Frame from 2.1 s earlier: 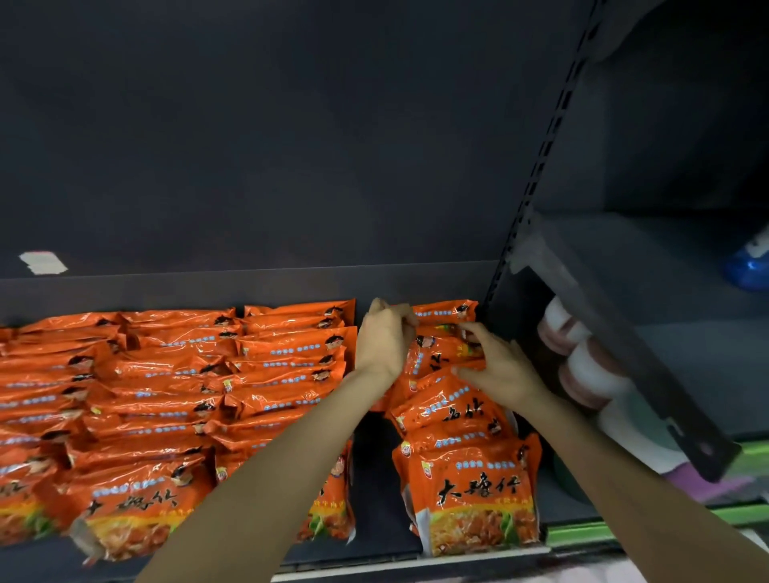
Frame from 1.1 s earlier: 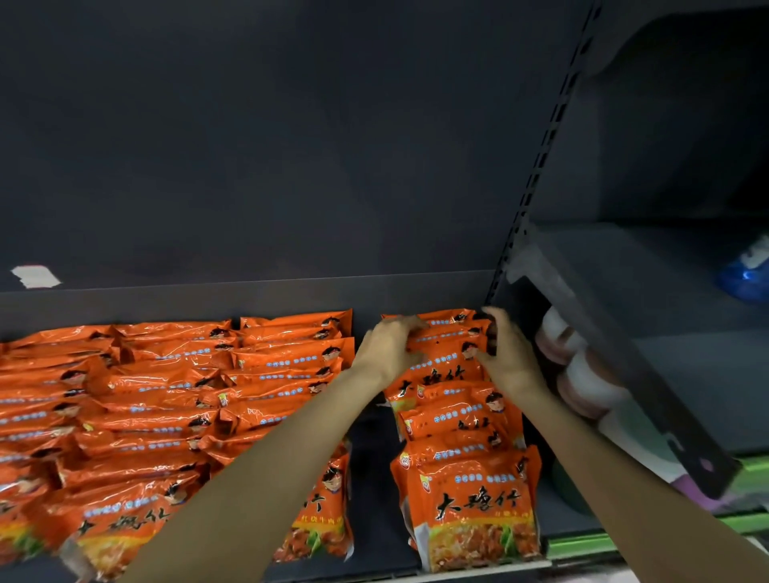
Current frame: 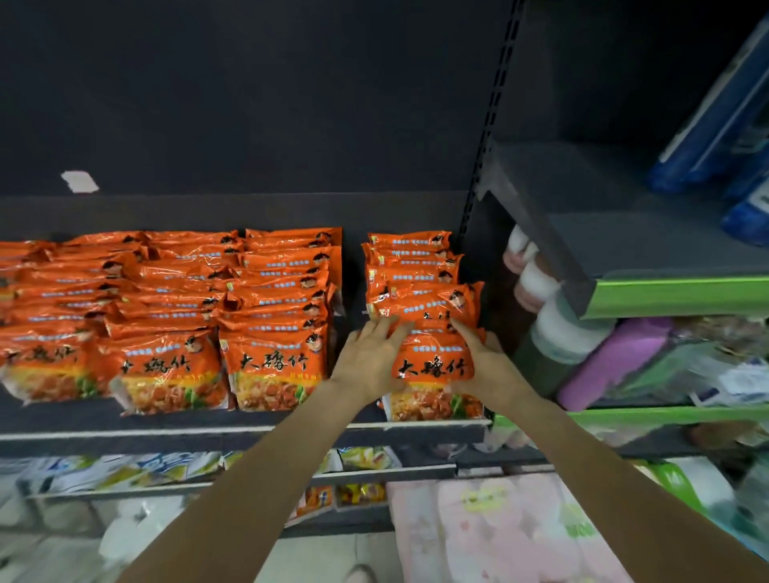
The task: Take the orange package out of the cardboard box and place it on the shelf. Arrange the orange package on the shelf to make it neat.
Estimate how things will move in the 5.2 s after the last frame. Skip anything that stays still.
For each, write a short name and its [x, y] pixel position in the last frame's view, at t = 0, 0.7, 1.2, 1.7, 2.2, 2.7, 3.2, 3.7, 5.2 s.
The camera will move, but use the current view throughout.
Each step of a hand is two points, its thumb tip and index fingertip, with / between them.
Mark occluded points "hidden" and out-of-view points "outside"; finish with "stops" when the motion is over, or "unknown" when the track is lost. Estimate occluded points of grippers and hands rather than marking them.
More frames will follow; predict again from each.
row of orange noodle packages: [423, 327] [416, 311] [400, 309] [395, 315] [383, 317] [385, 314] [387, 307] [392, 319] [392, 319]
left hand: [407, 384]/[411, 314] [407, 354]/[407, 286] [389, 344]/[392, 280] [408, 258]/[408, 228] [375, 253]/[374, 230] [386, 333]/[384, 275] [369, 335]/[382, 275] [293, 386]/[290, 298] outside
right hand: [444, 387]/[455, 315] [428, 355]/[461, 281] [397, 346]/[424, 274] [411, 261]/[440, 226] [390, 269]/[400, 236] [396, 350]/[410, 276] [394, 337]/[403, 285] [337, 364]/[344, 300] outside

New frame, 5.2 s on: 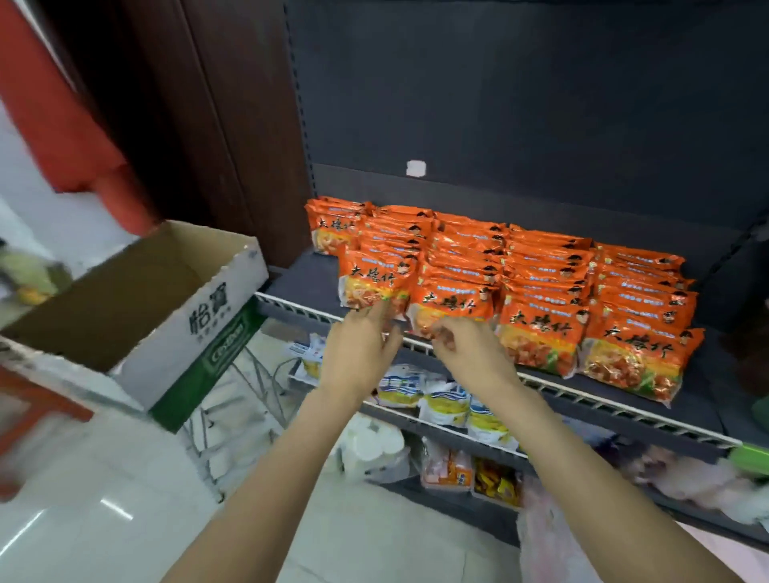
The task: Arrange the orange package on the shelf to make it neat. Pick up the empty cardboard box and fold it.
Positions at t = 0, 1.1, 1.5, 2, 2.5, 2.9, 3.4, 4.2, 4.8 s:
green and white cardboard box: [147, 319] [76, 312] [62, 316] outside outside outside outside hidden hidden
left hand: [396, 320]/[389, 313] [32, 360]/[44, 348] [25, 353]/[47, 349] outside outside outside outside unknown
right hand: [436, 336]/[428, 328] [56, 363]/[73, 351] [65, 370]/[61, 361] outside outside outside outside unknown

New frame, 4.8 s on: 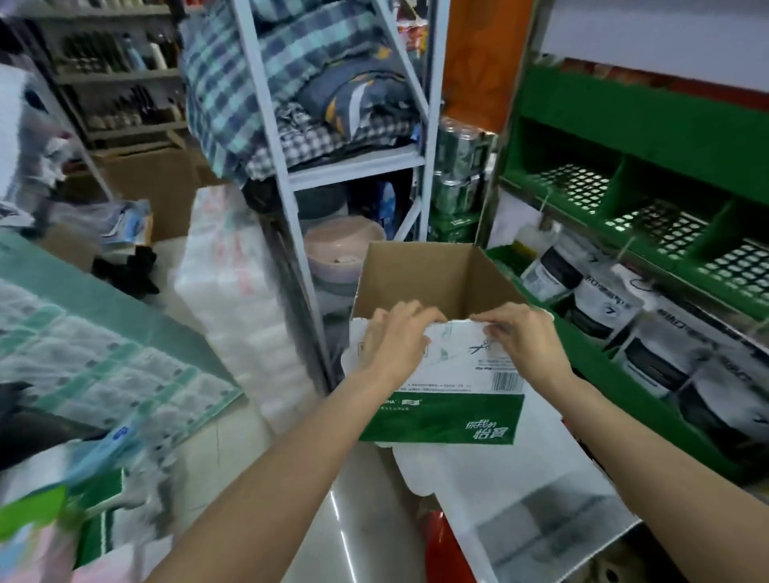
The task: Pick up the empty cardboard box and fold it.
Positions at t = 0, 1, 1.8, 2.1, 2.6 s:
green and white cardboard box: [440, 340] [486, 312] [478, 315] stops
left hand: [428, 332]/[443, 311] [509, 358]/[512, 352] [464, 375]/[464, 373] [475, 373]/[476, 372] [475, 374]/[477, 370]
right hand: [490, 331]/[471, 318] [531, 350]/[526, 351] [503, 359]/[495, 360] [498, 363]/[494, 362] [497, 375]/[496, 369]

